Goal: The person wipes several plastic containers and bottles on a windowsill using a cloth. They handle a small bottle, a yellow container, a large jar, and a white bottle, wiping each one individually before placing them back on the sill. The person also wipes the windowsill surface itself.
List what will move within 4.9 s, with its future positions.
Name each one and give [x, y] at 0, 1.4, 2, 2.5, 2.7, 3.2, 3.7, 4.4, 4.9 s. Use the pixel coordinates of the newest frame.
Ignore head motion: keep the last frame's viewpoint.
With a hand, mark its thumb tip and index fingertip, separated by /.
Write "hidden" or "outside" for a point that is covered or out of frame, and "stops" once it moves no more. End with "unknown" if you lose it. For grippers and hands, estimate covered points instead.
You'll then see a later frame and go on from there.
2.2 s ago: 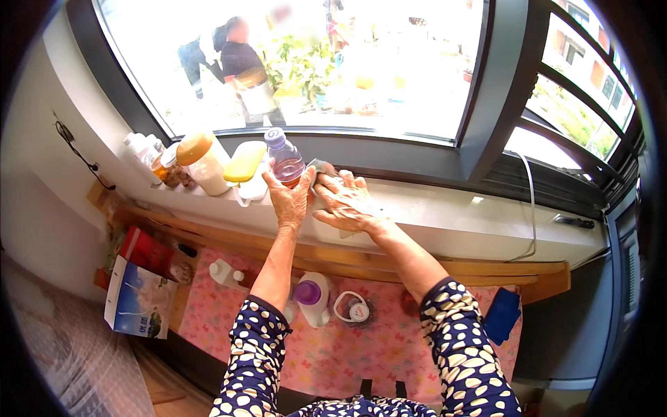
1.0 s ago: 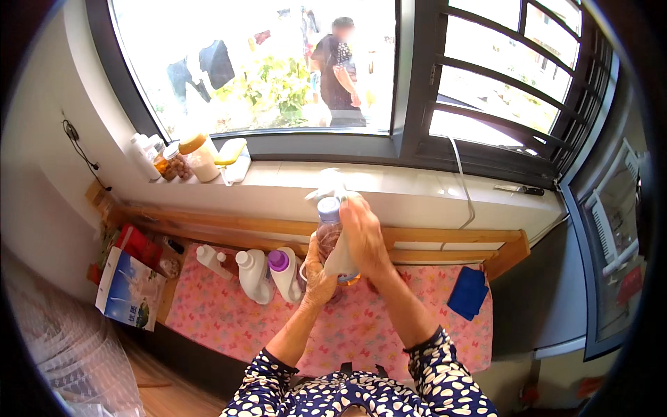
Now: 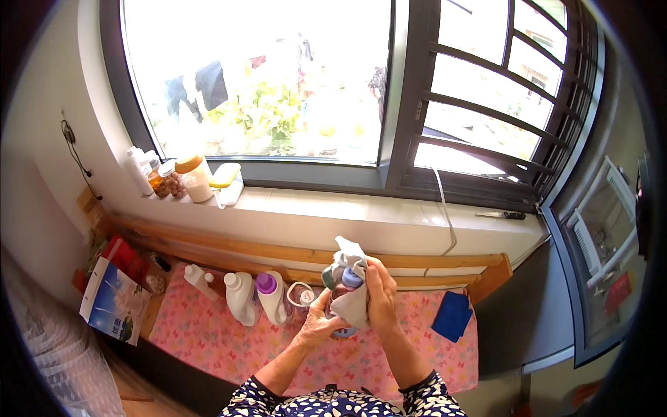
clear plastic bottle with lavender cap: [345, 297] [302, 288] [308, 314] [294, 276] [301, 299] [284, 277] [278, 283] [290, 258] [295, 305]
light grey cleaning cloth: [349, 279] [360, 273] [300, 276] [309, 282] [300, 265] [299, 273] [284, 265] [260, 265] [310, 289]
left hand: [351, 316]/[346, 287] [316, 318]/[305, 268] [315, 337]/[312, 283] [307, 300]/[291, 266] [305, 328]/[310, 284] [286, 312]/[295, 268] [294, 307]/[285, 271] [288, 284]/[271, 259] [301, 318]/[278, 270]
right hand: [369, 268]/[355, 258] [366, 270]/[371, 252] [314, 269]/[300, 270] [293, 288]/[310, 266] [301, 287]/[294, 263] [284, 281]/[296, 261] [281, 258]/[284, 251] [269, 288]/[267, 272] [290, 285]/[296, 282]

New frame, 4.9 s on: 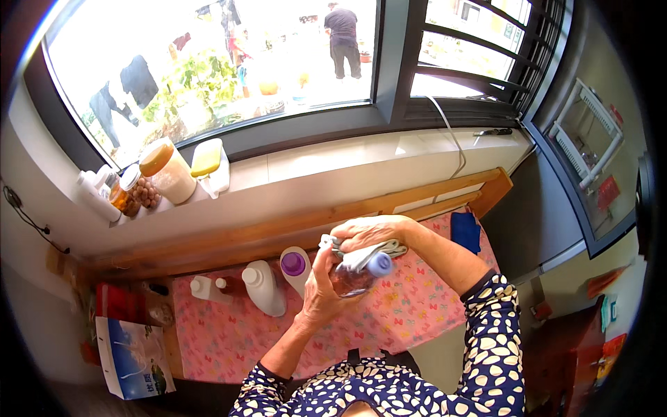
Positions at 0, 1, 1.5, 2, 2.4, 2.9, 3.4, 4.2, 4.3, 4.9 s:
clear plastic bottle with lavender cap: [356, 274] [315, 244] [321, 243] [311, 267] [285, 247] [302, 263] [305, 257] [307, 254] [309, 258] [312, 262]
light grey cleaning cloth: [363, 251] [347, 246] [365, 246] [333, 263] [317, 261] [327, 256] [332, 252] [350, 272] [351, 266] [331, 254]
left hand: [364, 286]/[325, 244] [333, 263]/[304, 227] [346, 261]/[294, 225] [334, 286]/[306, 241] [289, 260]/[287, 230] [309, 281]/[311, 246] [288, 270]/[305, 241] [334, 256]/[295, 232] [337, 263]/[298, 233] [346, 289]/[292, 233]
right hand: [342, 256]/[341, 249] [347, 256]/[350, 233] [358, 258]/[362, 237] [326, 241]/[313, 227] [304, 296]/[305, 270] [317, 258]/[312, 228] [337, 254]/[331, 230] [348, 274]/[342, 255] [353, 272]/[343, 254] [333, 270]/[333, 248]

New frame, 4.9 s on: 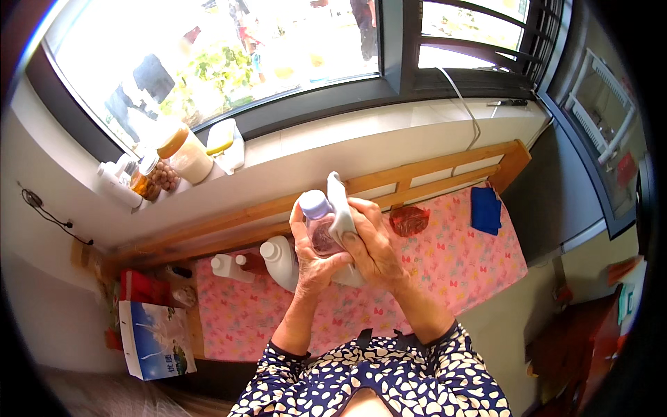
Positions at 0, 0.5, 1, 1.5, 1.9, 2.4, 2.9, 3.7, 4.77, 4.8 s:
clear plastic bottle with lavender cap: [323, 227] [341, 262] [330, 237] [314, 220] [316, 210] [296, 226] [308, 211] [377, 89] [386, 88] [386, 88]
light grey cleaning cloth: [341, 217] [354, 242] [357, 245] [407, 122] [357, 124] [284, 121] [295, 143] [422, 113] [429, 140] [433, 148]
left hand: [355, 253]/[304, 200] [366, 277]/[341, 230] [350, 275]/[317, 207] [337, 235]/[306, 211] [343, 227]/[311, 208] [324, 240]/[292, 223] [325, 224]/[300, 206] [393, 100]/[362, 84] [226, 166]/[208, 176] [225, 168]/[209, 176]
right hand: [343, 234]/[342, 211] [350, 243]/[346, 230] [350, 238]/[349, 222] [412, 106]/[415, 99] [351, 132]/[350, 121] [287, 136]/[273, 120] [307, 160]/[291, 156] [431, 119]/[421, 107] [444, 145]/[436, 135] [445, 152]/[438, 141]

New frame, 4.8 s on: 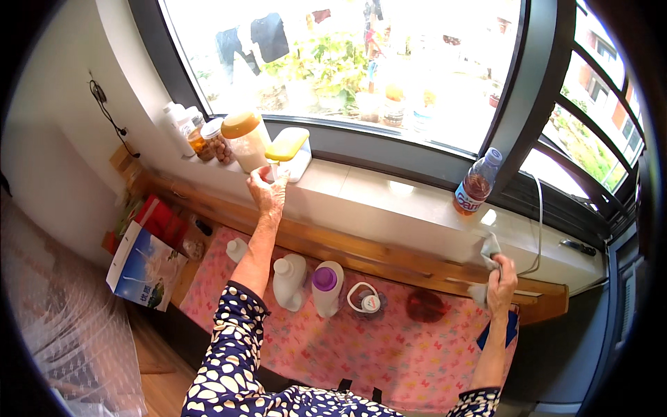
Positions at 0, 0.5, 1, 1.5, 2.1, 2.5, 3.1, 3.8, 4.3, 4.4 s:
light grey cleaning cloth: [488, 263] [477, 337] [444, 279] [410, 269] [406, 272] [347, 305] [368, 305] [390, 303] [344, 305] [352, 317]
white container with yellow lid: [290, 152] [289, 155] [361, 246] [376, 297] [370, 303] [374, 317] [345, 350] [371, 283] [380, 270] [380, 275]
left hand: [285, 171]/[267, 169] [279, 159]/[285, 171] [341, 253]/[348, 259] [365, 304]/[374, 294] [370, 326]/[345, 318] [361, 335]/[357, 320] [350, 359]/[347, 344] [342, 291]/[347, 278] [327, 267]/[357, 270] [330, 266]/[354, 265]
right hand: [496, 273]/[496, 258] [479, 337]/[493, 318] [461, 283]/[475, 277] [392, 278]/[407, 262] [396, 284]/[402, 276] [344, 315]/[348, 300] [340, 329]/[340, 315] [408, 297]/[418, 279] [332, 324]/[334, 311] [357, 327]/[361, 314]

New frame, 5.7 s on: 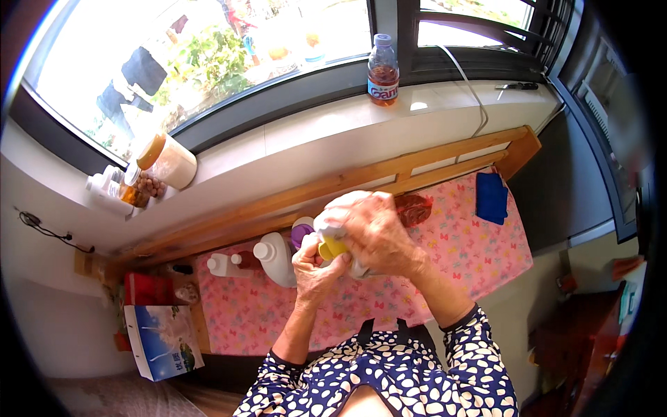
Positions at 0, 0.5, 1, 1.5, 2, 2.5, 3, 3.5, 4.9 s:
light grey cleaning cloth: [336, 227] [400, 238] [378, 243] [382, 236] [373, 252] [371, 245] [360, 237] [364, 227] [375, 255]
white container with yellow lid: [333, 246] [358, 246] [338, 224] [347, 255] [341, 254] [356, 273] [328, 246] [330, 253] [366, 288]
left hand: [346, 251]/[338, 238] [345, 252]/[330, 239] [358, 234]/[329, 203] [363, 276]/[333, 213] [358, 271]/[325, 214] [371, 293]/[349, 232] [332, 250]/[330, 228] [322, 258]/[329, 235] [357, 300]/[373, 281]
right hand: [344, 235]/[330, 219] [393, 241]/[370, 207] [368, 244]/[372, 204] [369, 221]/[365, 208] [371, 251]/[361, 233] [360, 221]/[353, 221] [360, 237]/[362, 210] [362, 206]/[350, 199] [357, 255]/[336, 255]

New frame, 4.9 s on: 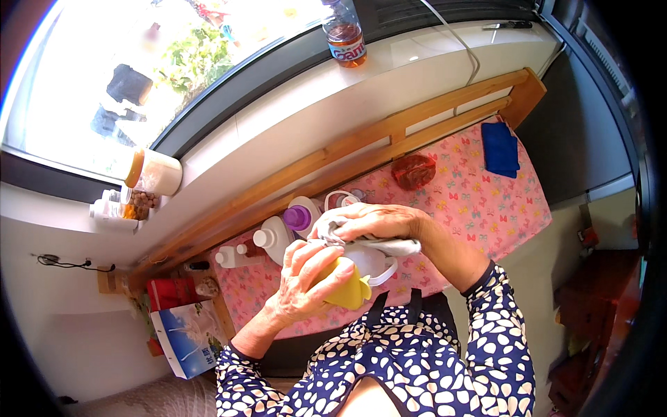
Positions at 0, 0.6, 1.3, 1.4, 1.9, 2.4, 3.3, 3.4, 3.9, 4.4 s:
light grey cleaning cloth: [360, 236] [342, 226] [338, 274] [353, 273] [386, 250] [387, 244] [372, 259] [376, 258] [338, 170] [237, 215]
white container with yellow lid: [352, 274] [333, 261] [295, 162] [291, 128] [303, 72] [315, 61] [297, 66] stops
large jar with orange lid: [153, 171] [153, 171] [153, 171] [153, 171] [153, 171] [153, 171] [150, 172] [151, 172] [199, 192] [275, 232]
left hand: [347, 286]/[354, 268] [331, 271]/[332, 251] [319, 181]/[263, 143] [312, 147]/[263, 111] [307, 97]/[307, 52] [315, 87]/[319, 47] [164, 156]/[133, 188] [166, 160]/[138, 184] [235, 194]/[185, 198] [320, 231]/[252, 203]
right hand: [338, 240]/[319, 240] [352, 232]/[335, 222] [349, 273]/[341, 266] [355, 265]/[351, 258] [392, 241]/[387, 239] [394, 237]/[390, 235] [376, 250]/[371, 244] [381, 249]/[375, 240] [349, 172]/[345, 144] [258, 228]/[237, 210]

